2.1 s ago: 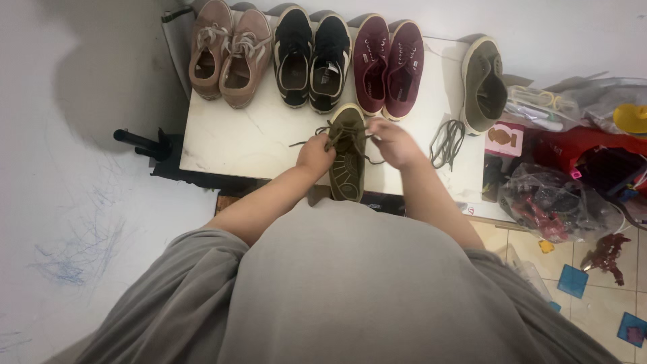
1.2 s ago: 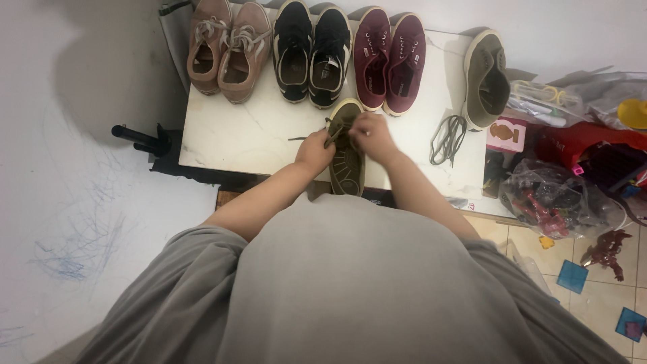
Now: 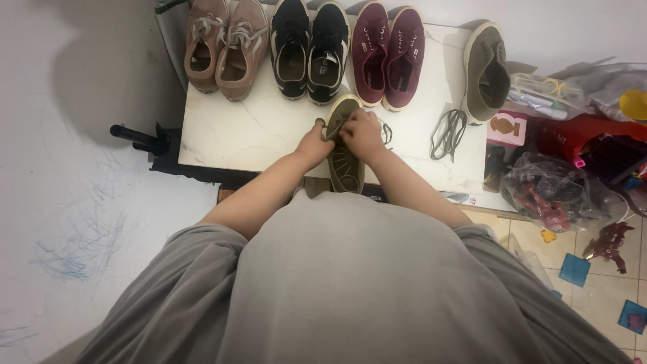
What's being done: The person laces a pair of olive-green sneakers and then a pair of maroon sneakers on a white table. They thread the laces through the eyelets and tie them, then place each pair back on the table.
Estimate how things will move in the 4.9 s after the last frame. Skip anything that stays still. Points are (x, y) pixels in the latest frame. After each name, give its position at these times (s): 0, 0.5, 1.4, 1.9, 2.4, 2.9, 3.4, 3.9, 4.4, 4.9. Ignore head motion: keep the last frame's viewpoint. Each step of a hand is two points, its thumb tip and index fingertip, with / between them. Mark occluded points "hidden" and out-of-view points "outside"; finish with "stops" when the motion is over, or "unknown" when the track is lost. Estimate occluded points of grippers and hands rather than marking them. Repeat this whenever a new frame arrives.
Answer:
olive-green shoelace: (342, 126) (364, 131) (352, 141) (351, 141) (353, 141) (360, 148) (354, 140) (353, 135) stops
left hand: (330, 143)/(321, 122) (328, 145)/(315, 128) (332, 143)/(334, 115) (338, 148)/(347, 124) (335, 150)/(345, 126) (336, 150)/(348, 131) (352, 135)/(347, 133) (340, 123)/(341, 126) (352, 129)/(353, 132) (353, 123)/(351, 133)
right hand: (344, 134)/(345, 132) (379, 118)/(382, 118) (352, 180)/(345, 178) (349, 159)/(357, 137) (366, 158)/(360, 153) (364, 163)/(370, 134) (353, 184)/(342, 177) (361, 148)/(362, 138) (362, 151)/(359, 141) (359, 149)/(358, 143)

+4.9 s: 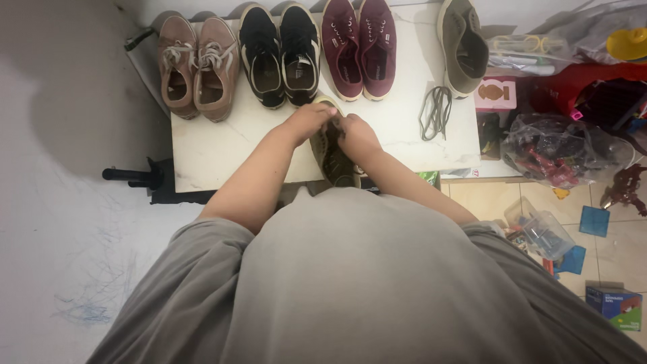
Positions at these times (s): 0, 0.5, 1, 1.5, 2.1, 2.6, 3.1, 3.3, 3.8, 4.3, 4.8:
olive-green shoelace: (334, 120) (323, 126) (306, 101) (335, 117) (341, 116) (320, 117) (334, 115) (341, 117) stops
left hand: (332, 111)/(333, 122) (323, 119)/(320, 137) (240, 59)/(253, 63) (319, 114)/(337, 104) (337, 101)/(338, 104) (323, 73)/(325, 73) (341, 91)/(344, 92) (354, 133)/(324, 92) (323, 137)/(319, 114) (319, 136)/(328, 128) (334, 124)/(329, 124)
right hand: (344, 136)/(342, 130) (348, 134)/(350, 128) (350, 132)/(350, 126) (345, 135)/(347, 130) (350, 138)/(350, 130) (349, 138)/(346, 128) (339, 126)/(343, 116) (347, 114)/(347, 113) (361, 116)/(359, 112) (351, 118)/(352, 119) (353, 118)/(351, 117)

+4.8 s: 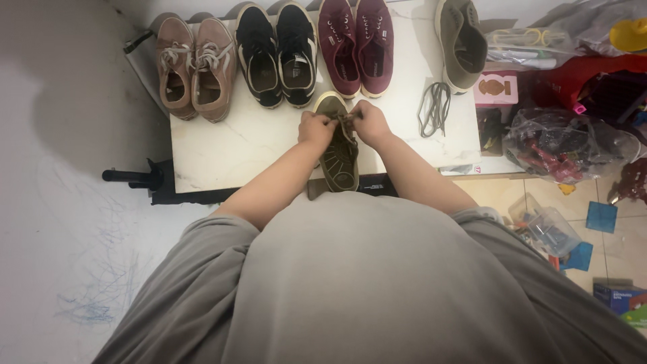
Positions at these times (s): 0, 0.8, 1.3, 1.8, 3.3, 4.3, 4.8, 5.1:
olive-green shoelace: (341, 119) (344, 122) (344, 125) (346, 125) (349, 139) (351, 138) (350, 142) (348, 148)
left hand: (335, 123)/(330, 123) (333, 129)/(334, 127) (335, 131)/(334, 130) (334, 138)/(330, 136) (341, 146)/(337, 140) (341, 148)/(344, 143) (345, 146)/(345, 139) (341, 152)/(344, 143)
right hand: (354, 117)/(352, 116) (360, 123)/(353, 119) (348, 132)/(352, 126) (355, 130)/(353, 125) (357, 158)/(357, 144) (363, 143)/(361, 138) (361, 150)/(359, 147) (358, 166)/(355, 164)

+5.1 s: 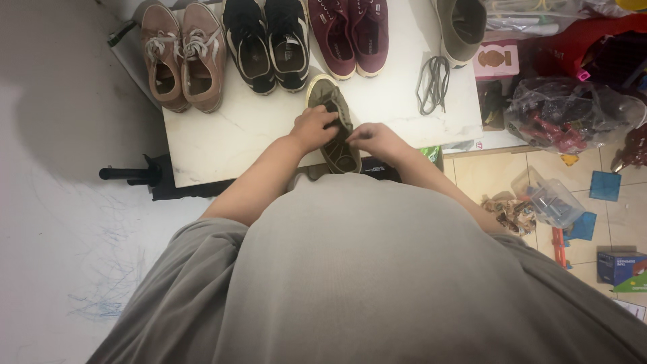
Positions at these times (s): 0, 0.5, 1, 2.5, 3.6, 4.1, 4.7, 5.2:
olive-green shoelace: (342, 126) (341, 130) (340, 128) (336, 118) (303, 117) (312, 116) (343, 82) (318, 114)
left hand: (336, 131)/(337, 122) (336, 136)/(335, 135) (336, 138)/(333, 136) (332, 125)/(335, 122) (262, 91)/(271, 89) (336, 168)/(322, 171) (319, 126)/(317, 114) (319, 125)/(308, 118)
right hand: (353, 144)/(350, 142) (348, 135)/(352, 132) (347, 128)/(347, 127) (346, 128)/(353, 110) (354, 119)/(362, 122) (345, 103)/(350, 97) (360, 50)/(361, 51) (372, 32)/(375, 24)

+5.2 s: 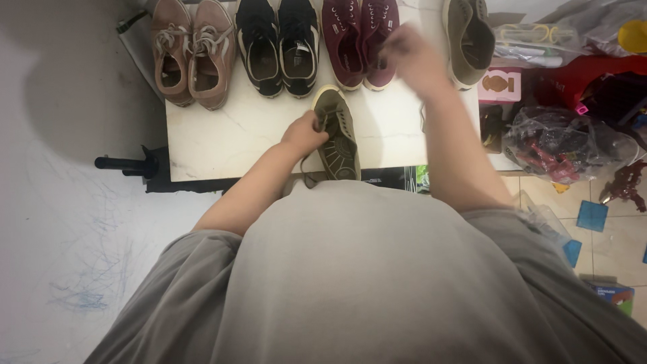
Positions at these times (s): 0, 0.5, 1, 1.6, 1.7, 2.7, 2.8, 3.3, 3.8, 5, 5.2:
olive-green shoelace: (326, 126) (315, 149) (318, 143) (321, 126) (321, 126) (336, 114) (329, 116) (338, 109) (336, 110) (259, 105) (282, 130)
left hand: (324, 136)/(314, 128) (310, 132)/(311, 135) (323, 140)/(318, 124) (316, 141)/(313, 131) (316, 140)/(312, 126) (324, 139)/(318, 133) (322, 139)/(316, 133) (320, 137)/(316, 131) (326, 116)/(317, 124) (200, 93)/(198, 93) (265, 110)/(227, 107)
right hand: (386, 53)/(390, 46) (340, 123)/(337, 119) (343, 125)/(332, 116) (346, 124)/(332, 116) (347, 125)/(334, 116) (371, 99)/(360, 102) (346, 113)/(345, 112) (397, 79)/(379, 92) (358, 106)/(357, 85) (342, 113)/(343, 113) (332, 114)/(333, 114)

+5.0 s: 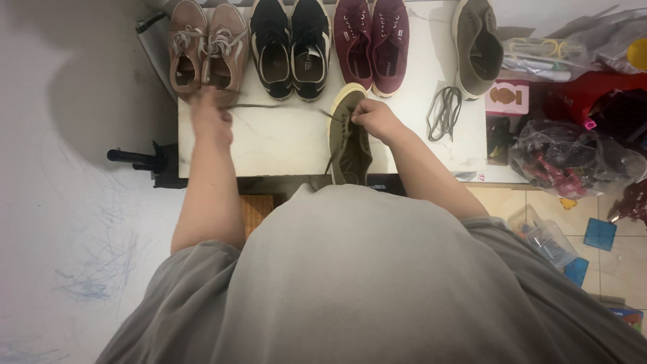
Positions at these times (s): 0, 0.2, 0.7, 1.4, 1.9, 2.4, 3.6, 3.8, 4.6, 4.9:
olive-green sneaker: (350, 136) (345, 137) (341, 136) (337, 139) (334, 140) (336, 140) (338, 150) (337, 150) (338, 149) (342, 149)
olive-green shoelace: (273, 106) (293, 132) (334, 111) (371, 110) (360, 116) (377, 115) (333, 134) (332, 125) (329, 123) (331, 129)
left hand: (216, 91)/(214, 91) (278, 111)/(241, 106) (326, 126)/(321, 123) (321, 129)/(316, 128) (317, 130)/(311, 130) (324, 131)/(314, 129) (342, 123)/(340, 125) (332, 107)/(333, 109) (335, 101)/(341, 104) (339, 98)/(345, 100)
right hand: (354, 119)/(355, 119) (344, 119)/(345, 119) (380, 101)/(374, 100) (333, 126)/(331, 118) (374, 94)/(369, 96) (418, 103)/(415, 101) (343, 156)/(338, 152) (350, 156)/(340, 139) (351, 160)/(359, 150) (354, 138)/(363, 127)

